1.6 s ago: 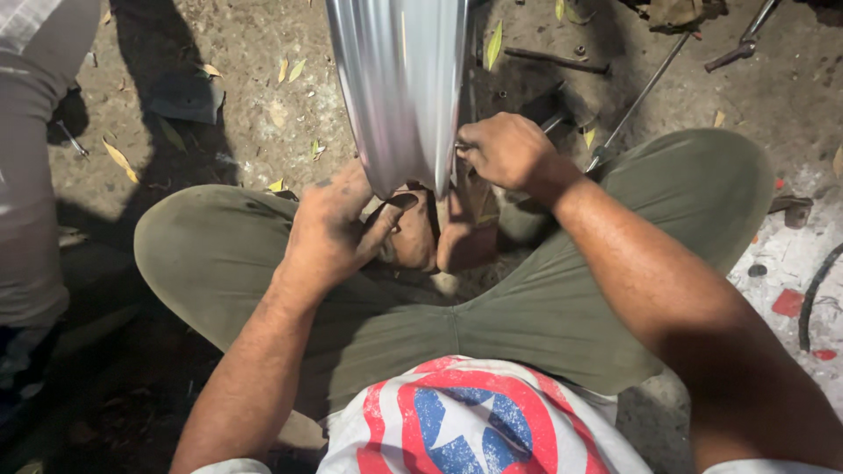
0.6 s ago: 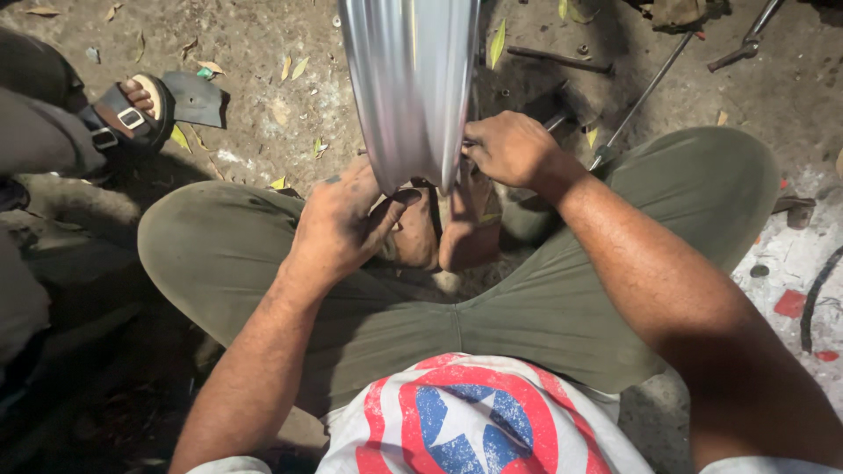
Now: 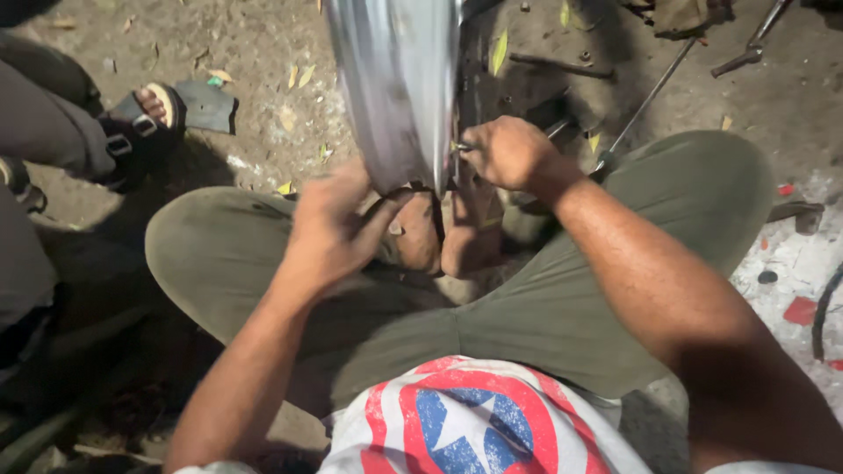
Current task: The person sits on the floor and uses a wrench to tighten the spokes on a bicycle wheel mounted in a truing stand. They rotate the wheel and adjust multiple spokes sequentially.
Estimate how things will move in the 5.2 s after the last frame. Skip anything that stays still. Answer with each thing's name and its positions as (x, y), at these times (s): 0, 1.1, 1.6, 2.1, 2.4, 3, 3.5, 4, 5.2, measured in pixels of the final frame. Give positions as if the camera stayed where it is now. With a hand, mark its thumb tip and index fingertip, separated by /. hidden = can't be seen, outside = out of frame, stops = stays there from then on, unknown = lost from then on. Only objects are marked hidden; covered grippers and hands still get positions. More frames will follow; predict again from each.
silver spoked wheel: (396, 82) (400, 85) (401, 83) (399, 90) (400, 97) (391, 103) (387, 100) (397, 89) outside
small metal spoke wrench: (464, 146) (469, 147) (467, 147) (467, 148) (468, 150) (467, 151) (469, 151) (477, 135) hidden
left hand: (399, 196)/(392, 168) (405, 157)/(376, 135) (421, 176)/(375, 132) (418, 179)/(376, 143) (406, 157)/(393, 139) (403, 212)/(398, 173) (399, 207)/(397, 183) (401, 196)/(399, 177) (393, 67)/(375, 71)
right hand: (472, 156)/(471, 151) (471, 151)/(468, 137) (473, 155)/(476, 149) (474, 156)/(470, 149) (477, 159)/(482, 156) (471, 161)/(470, 151) (471, 153)/(469, 141) (476, 152)/(479, 132) (468, 44)/(451, 14)

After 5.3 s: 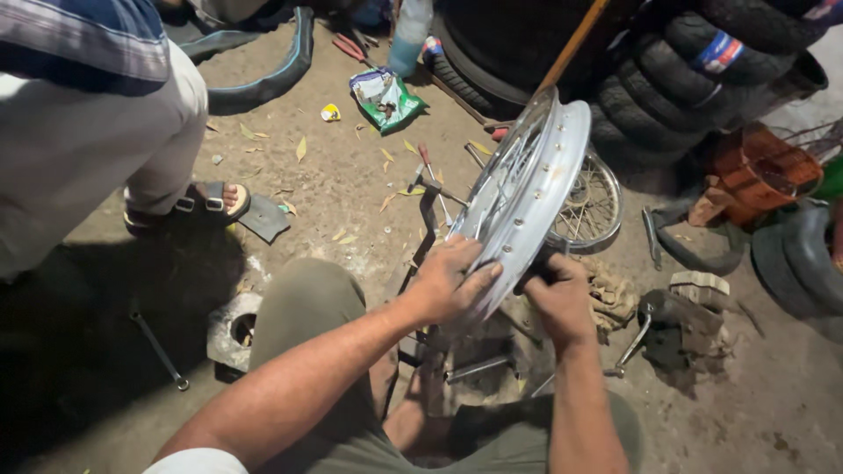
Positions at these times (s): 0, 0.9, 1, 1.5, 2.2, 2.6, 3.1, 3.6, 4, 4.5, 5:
left hand: (497, 271)/(477, 268) (500, 265)/(484, 263) (500, 264)/(483, 263) (500, 266)/(488, 258) (499, 266)/(489, 253) (502, 266)/(487, 262) stops
right hand: (522, 268)/(518, 252) (545, 237)/(530, 236) (531, 287)/(517, 281) (550, 244)/(531, 235) (512, 309)/(517, 286) (554, 225)/(548, 216) (548, 253)/(545, 244) (536, 271)/(533, 261) (523, 305)/(509, 292) (529, 297)/(522, 280) (537, 258)/(527, 244)

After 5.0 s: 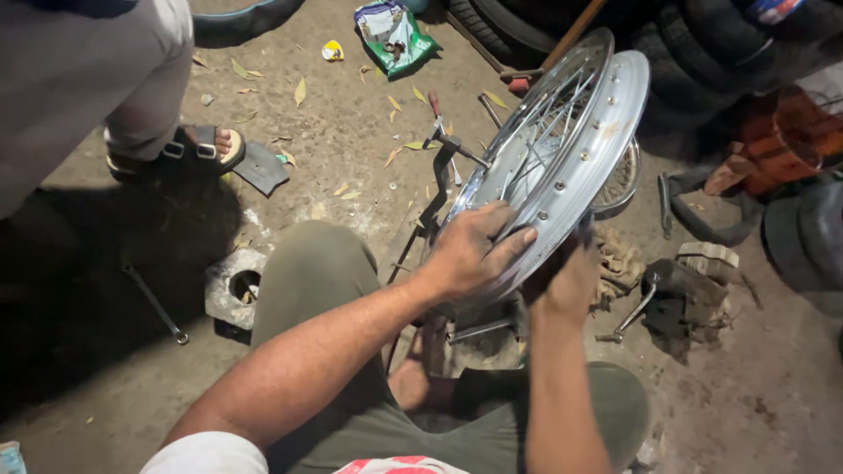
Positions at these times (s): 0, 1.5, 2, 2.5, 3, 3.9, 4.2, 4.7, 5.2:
silver spoked wheel: (553, 161) (551, 159) (564, 163) (586, 175) (563, 182) (536, 241) (536, 241) (536, 241) (524, 240)
left hand: (532, 236)/(513, 231) (533, 233)/(508, 233) (526, 237)/(507, 237) (556, 203)/(534, 200) (549, 198)/(535, 191) (423, 243)/(424, 222) (430, 245)/(434, 222) (424, 248)/(438, 230) (432, 322)/(446, 294)
right hand: (563, 229)/(551, 213) (548, 254)/(545, 240) (538, 273)/(526, 265) (550, 301)/(546, 298) (559, 324)/(557, 328) (476, 305)/(475, 292) (459, 312)/(454, 298) (461, 313)/(461, 302) (462, 312)/(462, 302)

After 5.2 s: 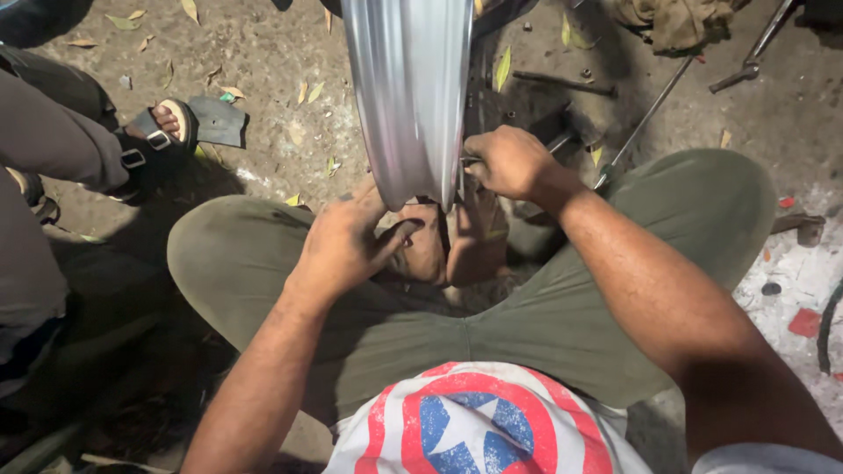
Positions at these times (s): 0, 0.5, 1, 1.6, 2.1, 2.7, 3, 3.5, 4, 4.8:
left hand: (408, 227)/(406, 188) (411, 217)/(407, 185) (410, 215)/(401, 181) (411, 215)/(402, 186) (412, 216)/(402, 185) (413, 215)/(405, 183) (414, 216)/(403, 182) (413, 216)/(402, 178) (415, 212)/(416, 193) (414, 202)/(387, 166)

